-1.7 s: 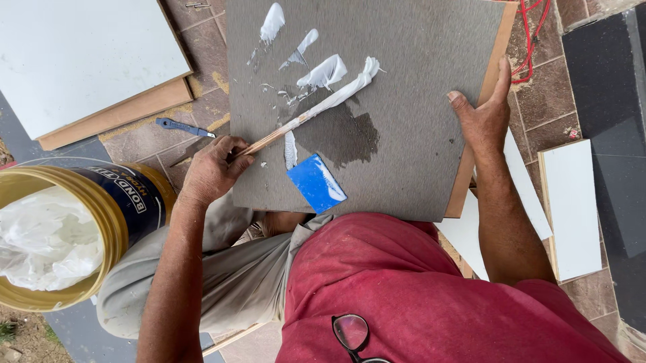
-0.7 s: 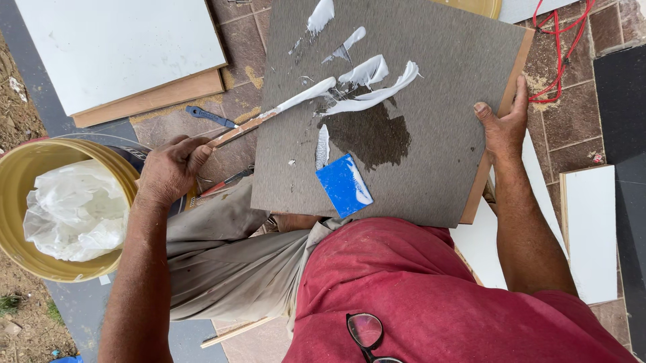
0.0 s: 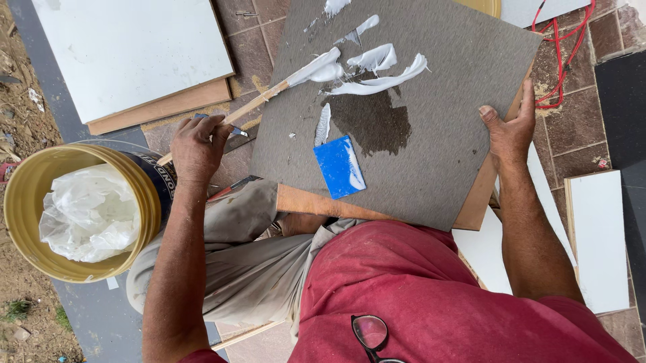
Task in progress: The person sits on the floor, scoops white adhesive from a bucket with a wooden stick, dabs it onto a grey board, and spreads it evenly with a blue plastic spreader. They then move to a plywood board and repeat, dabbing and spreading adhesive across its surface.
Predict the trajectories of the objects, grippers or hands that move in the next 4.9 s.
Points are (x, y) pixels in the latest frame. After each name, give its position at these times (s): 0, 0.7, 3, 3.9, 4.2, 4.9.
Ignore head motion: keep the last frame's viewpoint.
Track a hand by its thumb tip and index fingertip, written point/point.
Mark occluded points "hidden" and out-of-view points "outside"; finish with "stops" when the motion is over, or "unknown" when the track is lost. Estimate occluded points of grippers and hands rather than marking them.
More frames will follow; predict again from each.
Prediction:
wooden glue stick: (247, 108) (253, 109) (61, 269) (30, 209) (119, 172) (304, 93)
grey laminate board: (394, 106) (397, 110) (402, 76) (408, 97) (405, 99) (394, 102)
brown plywood board: (474, 207) (474, 207) (338, 174) (483, 207) (478, 208) (471, 210)
left hand: (231, 126)/(221, 118) (238, 123)/(230, 122) (84, 257)/(62, 263) (76, 253)/(66, 258) unknown
right hand: (478, 111)/(526, 83) (471, 114)/(514, 89) (488, 91)/(523, 86) (490, 109)/(536, 78) (479, 110)/(526, 80) (468, 115)/(512, 90)

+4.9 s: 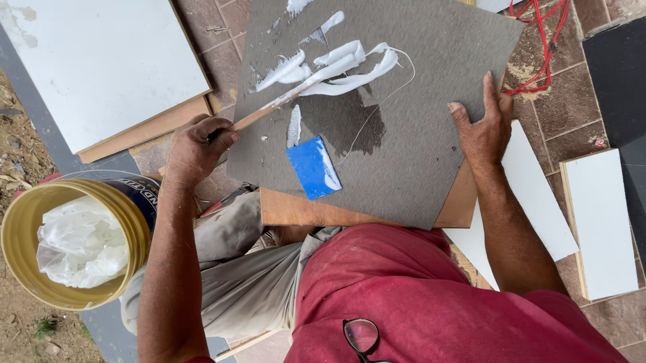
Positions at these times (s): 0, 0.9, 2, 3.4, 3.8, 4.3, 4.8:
wooden glue stick: (275, 105) (244, 150) (239, 183) (81, 211) outside (49, 304) hidden
grey laminate board: (371, 101) (373, 109) (388, 113) (371, 89) (370, 89) (369, 89) (382, 115)
brown plywood board: (459, 204) (465, 199) (475, 199) (475, 186) (474, 183) (476, 184) (479, 188)
left hand: (237, 136)/(229, 125) (216, 180)/(209, 166) (211, 197)/(213, 191) (96, 233)/(100, 219) outside (57, 314)/(51, 316) (125, 223)/(108, 214)
right hand: (446, 107)/(490, 77) (451, 105)/(491, 76) (461, 102)/(499, 75) (459, 84)/(463, 84) (462, 87)/(469, 80) (468, 92)/(488, 71) (472, 126)/(506, 92)

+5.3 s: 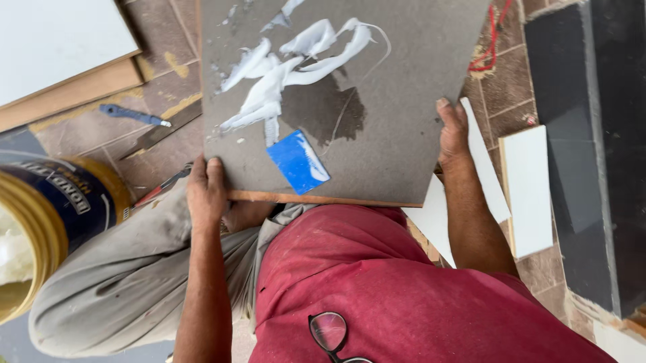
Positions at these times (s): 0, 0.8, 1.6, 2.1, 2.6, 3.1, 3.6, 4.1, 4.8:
grey laminate board: (333, 86) (336, 85) (353, 69) (360, 64) (365, 69) (363, 70) (364, 66) (362, 63) (357, 65)
blue plastic spreader: (298, 162) (298, 162) (273, 127) (294, 119) (294, 125) (282, 110) (361, 47) (310, 32) (373, 16)
left hand: (211, 161)/(210, 151) (206, 163)/(196, 147) (273, 142)/(252, 140) (295, 148)/(282, 140) (285, 145)/(265, 136) (273, 136)/(257, 103) (347, 80)/(341, 79) (303, 53)/(298, 46) (358, 55)/(357, 49)
right hand: (441, 104)/(435, 86) (426, 113)/(429, 88) (422, 126)/(433, 104) (418, 128)/(433, 104) (414, 129)/(431, 106) (413, 129)/(427, 109) (409, 132)/(424, 110) (409, 128)/(425, 107) (408, 127)/(425, 102)

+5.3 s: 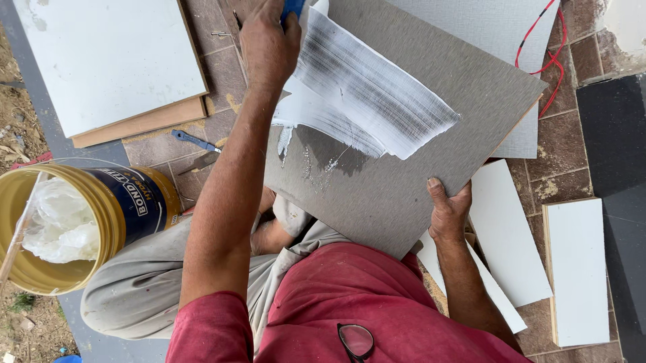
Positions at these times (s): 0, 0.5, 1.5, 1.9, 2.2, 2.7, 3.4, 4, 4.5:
grey laminate board: (382, 119) (380, 123) (383, 126) (372, 123) (371, 120) (385, 126) (389, 132) (378, 129) (375, 127)
blue plastic spreader: (293, 10) (316, 7) outside (451, 50) (563, 115) (313, 28) (331, 46) (308, 54) outside
left hand: (290, 15)/(286, 5) (311, 11)/(307, 12) outside (427, 79)/(428, 66) (526, 138)/(528, 125) (308, 42)/(305, 39) (310, 61)/(315, 56) (296, 63)/(287, 57) outside

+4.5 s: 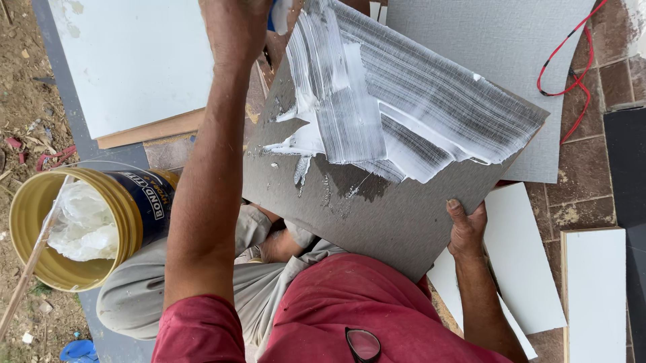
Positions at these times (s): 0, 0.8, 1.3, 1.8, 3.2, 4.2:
grey laminate board: (389, 143) (396, 141) (405, 135) (402, 129) (404, 126) (398, 136)
blue plastic spreader: (277, 15) (286, 80) (267, 125) (304, 147) (350, 94) (294, 152)
left hand: outside (280, 96)/(269, 97) (264, 136)/(253, 137) (301, 164)/(289, 163) (329, 83)/(335, 79) (275, 145)/(273, 146)
right hand: (451, 203)/(463, 180) (457, 202)/(468, 180) (460, 203)/(473, 177) (465, 202)/(474, 179) (467, 202)/(482, 178) (463, 199)/(479, 174)

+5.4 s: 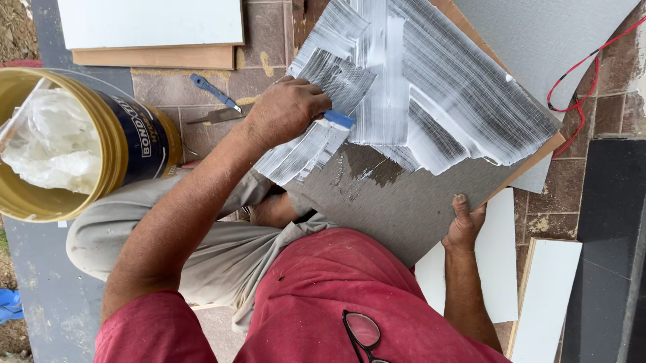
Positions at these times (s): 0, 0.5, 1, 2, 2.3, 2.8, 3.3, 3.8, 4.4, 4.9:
grey laminate board: (409, 123) (405, 126) (395, 129) (395, 127) (401, 134) (409, 137) (404, 139) (400, 135) (390, 133) (400, 138)
brown plywood board: (535, 156) (535, 156) (527, 156) (526, 154) (527, 160) (546, 164) (535, 166) (544, 165) (529, 154) (424, 3)
blue plastic spreader: (337, 119) (348, 50) outside outside (356, 4) (476, 170) (360, 1) (533, 169) (392, 49) (597, 124)
right hand: (458, 199)/(473, 177) (453, 197)/(463, 182) (450, 196)/(461, 178) (449, 192)/(458, 176) (449, 200)/(464, 182) (453, 205)/(471, 187) (444, 204)/(470, 187) (446, 211)/(465, 190) (433, 211)/(449, 199) (438, 219)/(457, 206)

